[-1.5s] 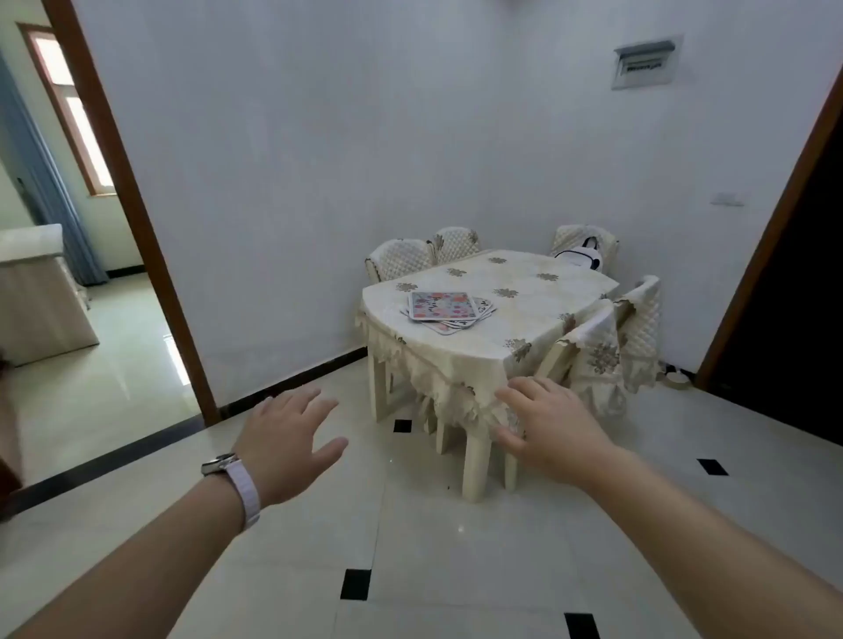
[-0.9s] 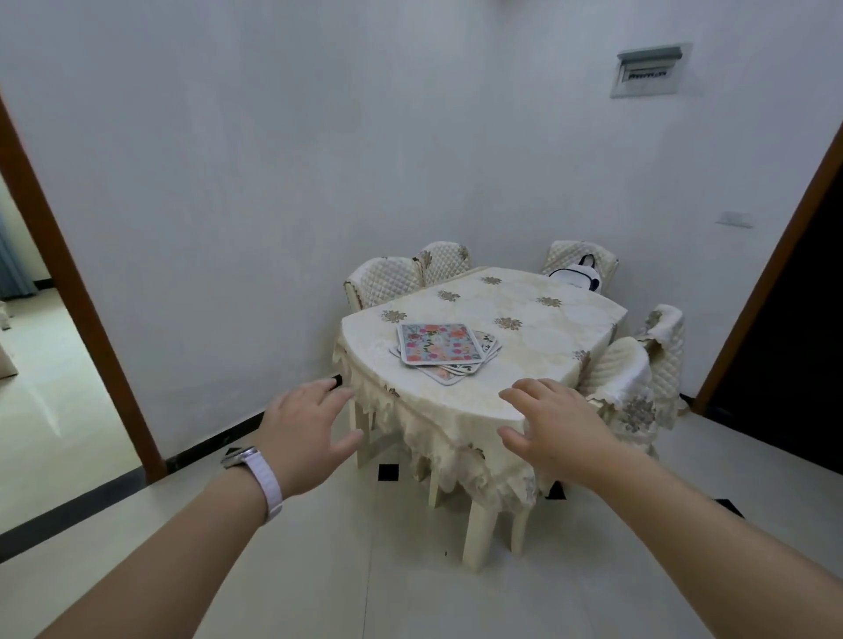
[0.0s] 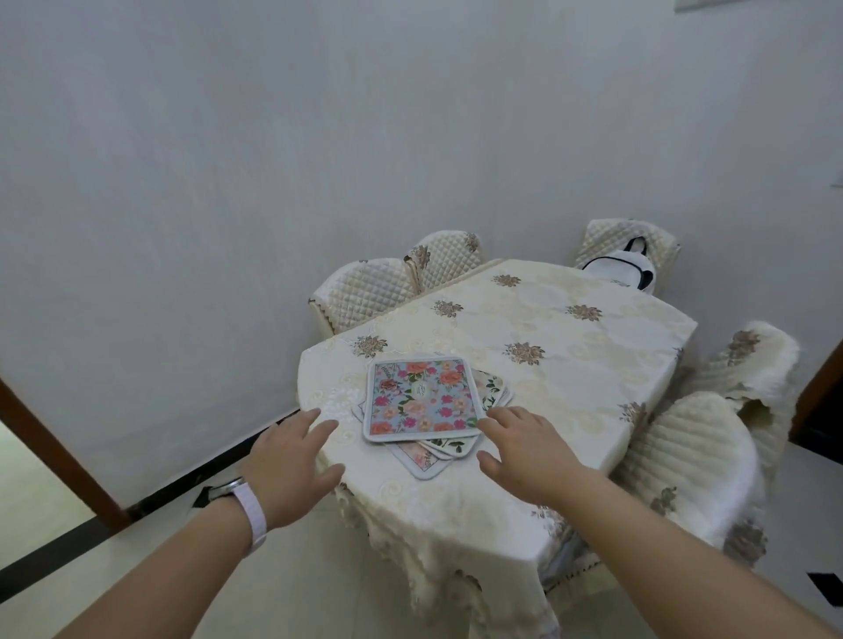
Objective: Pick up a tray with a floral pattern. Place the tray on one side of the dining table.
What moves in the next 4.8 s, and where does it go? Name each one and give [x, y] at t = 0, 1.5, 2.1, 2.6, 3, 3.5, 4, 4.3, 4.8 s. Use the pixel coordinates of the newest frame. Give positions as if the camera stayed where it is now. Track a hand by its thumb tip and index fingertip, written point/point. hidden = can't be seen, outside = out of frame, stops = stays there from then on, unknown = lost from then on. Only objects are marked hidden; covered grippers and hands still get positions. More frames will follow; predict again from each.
blue tray with pink floral pattern: [421, 397] [419, 392] [421, 392] [427, 378] [445, 367] [501, 381] [710, 486] outside outside
left hand: [342, 466]/[330, 429] [385, 398]/[375, 391] [381, 391]/[375, 379] [386, 373]/[385, 366] [401, 359]/[403, 351] [455, 365]/[459, 354] [622, 434]/[626, 422] [835, 535]/[842, 521] outside
right hand: [480, 450]/[478, 423] [461, 387]/[468, 392] [465, 395]/[464, 392] [473, 386]/[469, 382] [491, 382]/[490, 376] [551, 412]/[551, 401] [821, 585]/[823, 563] outside outside

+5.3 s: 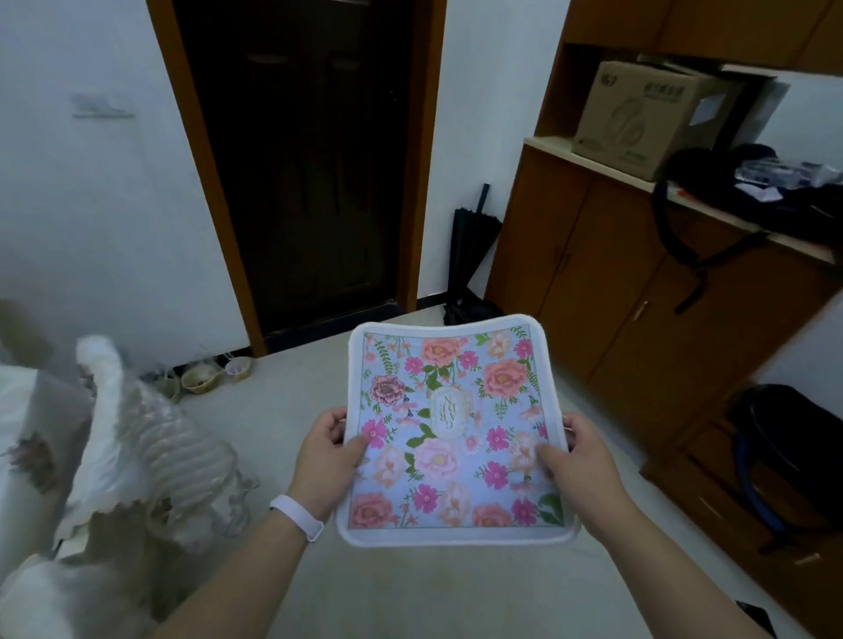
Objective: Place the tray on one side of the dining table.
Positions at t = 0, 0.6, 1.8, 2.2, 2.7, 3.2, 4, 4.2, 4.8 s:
blue tray with pink floral pattern: [452, 427] [401, 306] [236, 222] [158, 216] [54, 207] outside outside outside outside
left hand: [367, 435]/[361, 421] [344, 313]/[335, 307] [193, 244]/[185, 244] [113, 242]/[104, 243] [17, 236]/[4, 237] outside outside outside outside
right hand: [539, 441]/[541, 429] [458, 309]/[458, 296] [277, 210]/[272, 200] [200, 201]/[195, 193] [90, 188]/[82, 180] outside outside outside outside

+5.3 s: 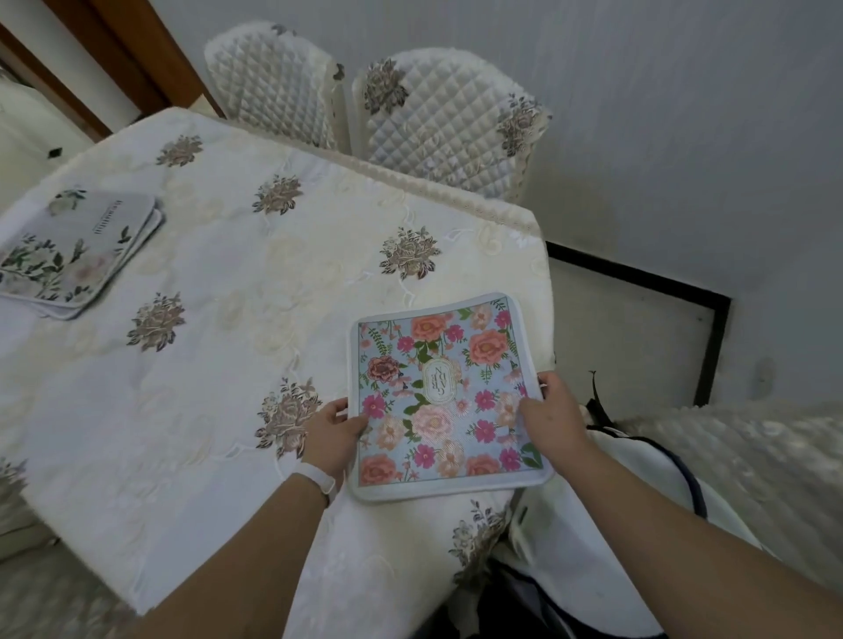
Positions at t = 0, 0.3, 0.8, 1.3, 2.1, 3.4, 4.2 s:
blue tray with pink floral pattern: [443, 394] [442, 391] [410, 416] [393, 413] [461, 407] [413, 414] [410, 415]
left hand: [368, 422]/[364, 406] [365, 449]/[359, 436] [382, 483]/[363, 457] [336, 469]/[336, 431] [371, 428]/[367, 412] [305, 446]/[303, 421] [322, 476]/[312, 428]
right hand: [530, 403]/[525, 388] [529, 415]/[526, 399] [459, 484]/[472, 466] [500, 411]/[503, 398] [545, 438]/[550, 436] [481, 474]/[497, 451] [443, 545]/[486, 480]

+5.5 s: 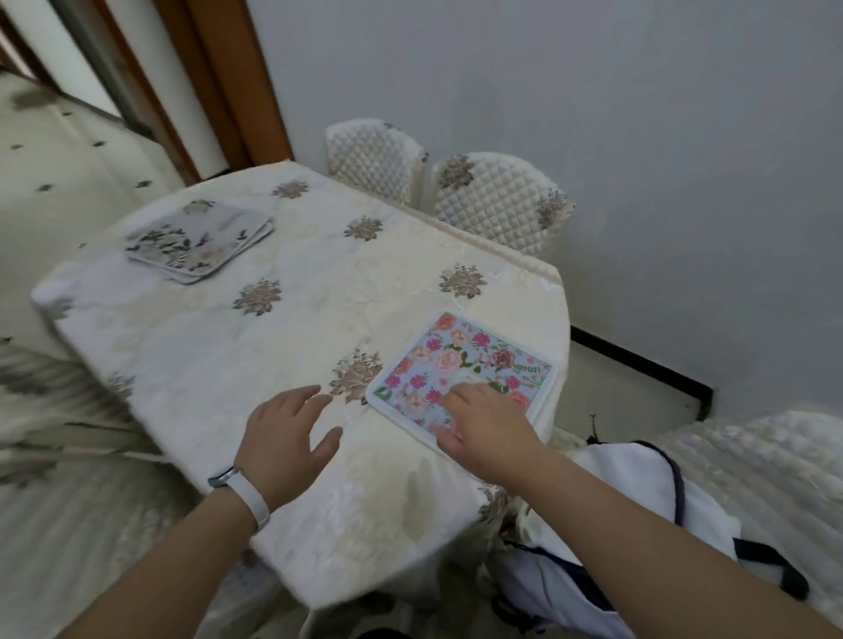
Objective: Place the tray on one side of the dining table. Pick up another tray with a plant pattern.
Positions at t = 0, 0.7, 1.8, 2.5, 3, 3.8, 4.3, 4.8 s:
left hand: [338, 431]/[326, 408] outside/[0, 594] outside outside outside outside outside outside
right hand: [439, 421]/[442, 399] [176, 534]/[199, 491] outside outside outside outside outside outside/[25, 157]

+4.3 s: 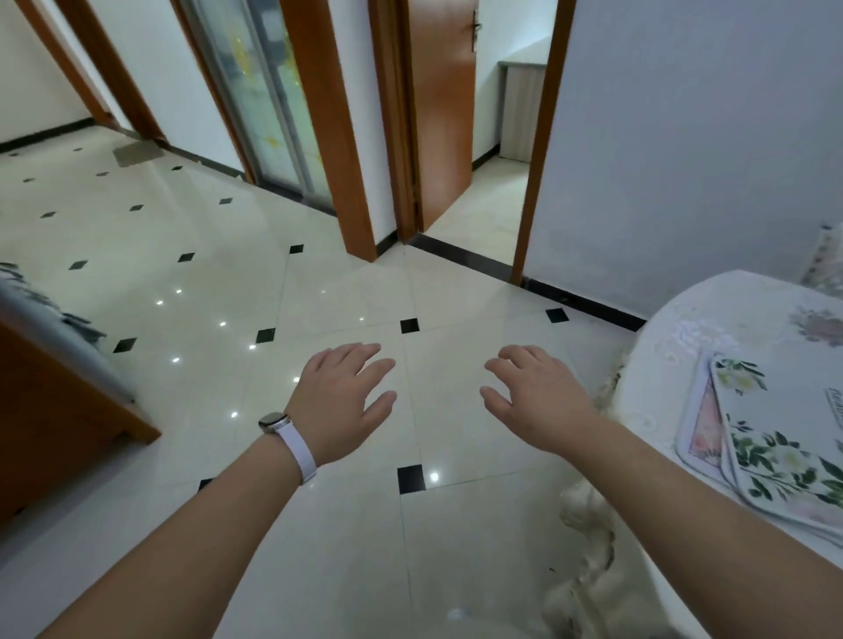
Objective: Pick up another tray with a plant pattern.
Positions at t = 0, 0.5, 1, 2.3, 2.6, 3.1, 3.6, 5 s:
white 'Beautiful' tray with green plant pattern: [797, 435] [797, 435] [797, 435] [813, 444] [812, 451] [809, 455] [812, 449] [796, 288]
left hand: [387, 396]/[384, 372] [487, 313]/[490, 304] [536, 269]/[549, 266] [738, 348]/[755, 353] [763, 359]/[783, 362] [790, 360]/[799, 362] [787, 362]/[803, 364] [741, 227]/[756, 221]
right hand: [485, 387]/[487, 363] [573, 336]/[585, 333] [597, 288]/[616, 292] [814, 456]/[839, 490] [820, 467]/[840, 498] outside outside [832, 305]/[838, 301]

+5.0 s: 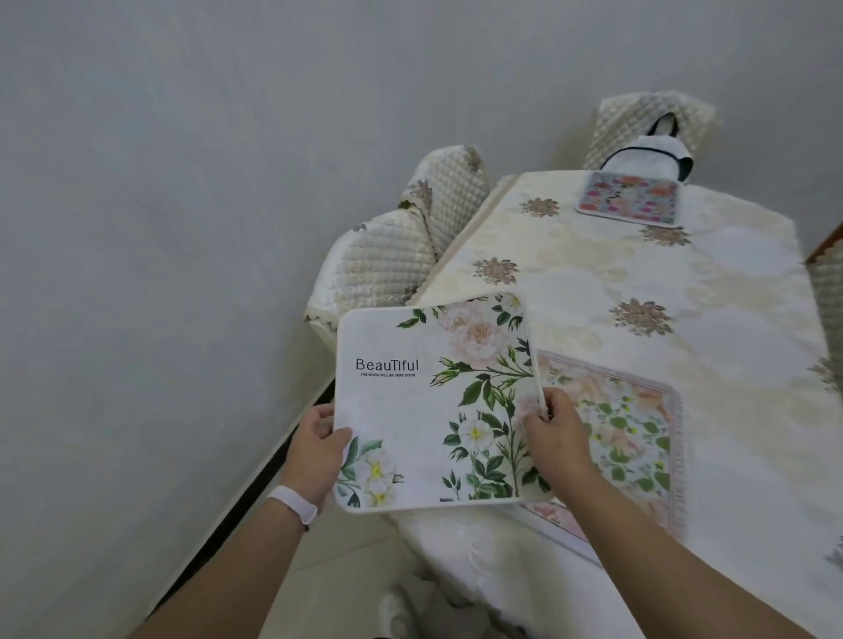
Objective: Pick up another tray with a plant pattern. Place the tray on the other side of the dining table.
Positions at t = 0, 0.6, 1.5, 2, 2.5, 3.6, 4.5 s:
white 'Beautiful' tray with green plant pattern: [439, 402] [317, 376] [179, 277] [256, 201] [362, 176] [437, 168] [490, 149]
left hand: [348, 435]/[346, 416] [254, 409]/[251, 395] [149, 311]/[147, 299] [222, 222]/[220, 215] [335, 181]/[336, 172] [439, 167]/[445, 160] [497, 155]/[504, 150]
right hand: [531, 412]/[525, 404] [417, 381]/[416, 377] [263, 287]/[259, 282] [313, 221]/[314, 218] [403, 208]/[403, 197] [440, 203]/[447, 196] [483, 189]/[490, 182]

